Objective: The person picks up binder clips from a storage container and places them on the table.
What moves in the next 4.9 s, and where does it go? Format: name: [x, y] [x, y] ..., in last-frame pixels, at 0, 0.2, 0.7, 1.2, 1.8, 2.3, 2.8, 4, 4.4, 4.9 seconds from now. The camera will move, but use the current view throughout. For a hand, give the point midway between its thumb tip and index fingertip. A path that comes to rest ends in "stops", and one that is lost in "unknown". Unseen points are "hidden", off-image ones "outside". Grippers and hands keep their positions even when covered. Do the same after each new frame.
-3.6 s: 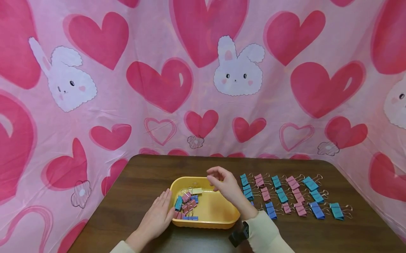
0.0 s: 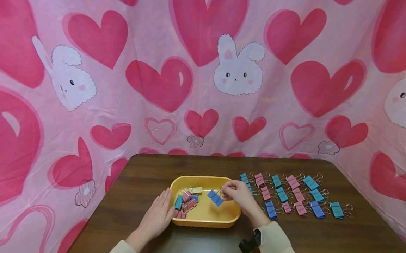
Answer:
large blue binder clip: [215, 198] [219, 197] [232, 201] [251, 217] [256, 228] [254, 228] [256, 226] stops
right hand: [222, 191] [226, 191] [241, 196] [260, 207] [266, 220] [265, 224] [267, 221] [252, 187] [232, 182] [208, 185]

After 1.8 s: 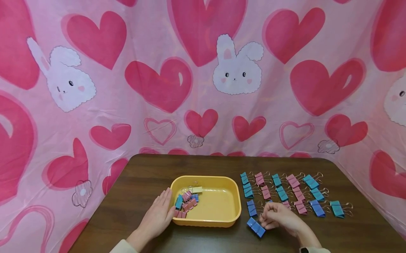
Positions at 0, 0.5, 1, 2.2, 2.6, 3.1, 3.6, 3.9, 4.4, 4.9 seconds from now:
right hand: [266, 220] [265, 223] [267, 220] [252, 186] [232, 181] [208, 184] [195, 190] [191, 194] [186, 200] [188, 206]

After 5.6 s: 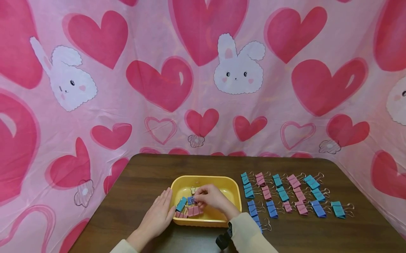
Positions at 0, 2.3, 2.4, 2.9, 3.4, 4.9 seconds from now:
large pink binder clip: [195, 210] [259, 196] [262, 197] [276, 207] [282, 216] [277, 226]
right hand: [194, 201] [271, 190] [275, 192] [287, 200] [291, 210] [288, 221]

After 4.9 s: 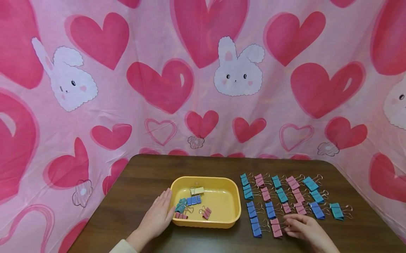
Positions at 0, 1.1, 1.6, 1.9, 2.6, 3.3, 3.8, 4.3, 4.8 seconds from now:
small pink binder clip: [207, 213] [207, 213] [207, 213] [207, 213] [207, 213] [207, 214] [207, 214] [206, 210] [207, 205]
right hand: [287, 223] [249, 188] [220, 192] [210, 196] [201, 203] [201, 212] [202, 213] [203, 206] [208, 200]

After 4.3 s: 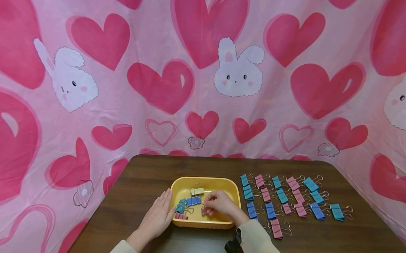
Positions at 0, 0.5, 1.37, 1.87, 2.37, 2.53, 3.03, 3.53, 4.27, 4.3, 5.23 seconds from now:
small pink binder clip: [206, 211] [207, 205] [247, 191] [268, 196] [284, 203] [287, 206] [292, 219] stops
right hand: [203, 207] [208, 201] [253, 190] [277, 194] [295, 202] [298, 204] [297, 217] [297, 219] [286, 195] [284, 193] [218, 187]

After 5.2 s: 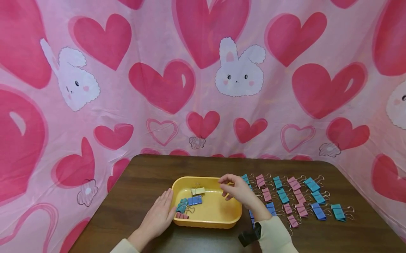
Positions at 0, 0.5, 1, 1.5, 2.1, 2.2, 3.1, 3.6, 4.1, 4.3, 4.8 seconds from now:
medium pink binder clip: [182, 216] [182, 216] [182, 216] [182, 216] [187, 215] [188, 214] [197, 210] [206, 201] [218, 193] [224, 190] [249, 186]
right hand: [219, 187] [198, 193] [187, 201] [183, 208] [183, 208] [184, 207] [197, 199] [208, 193] [223, 187] [230, 184] [258, 181]

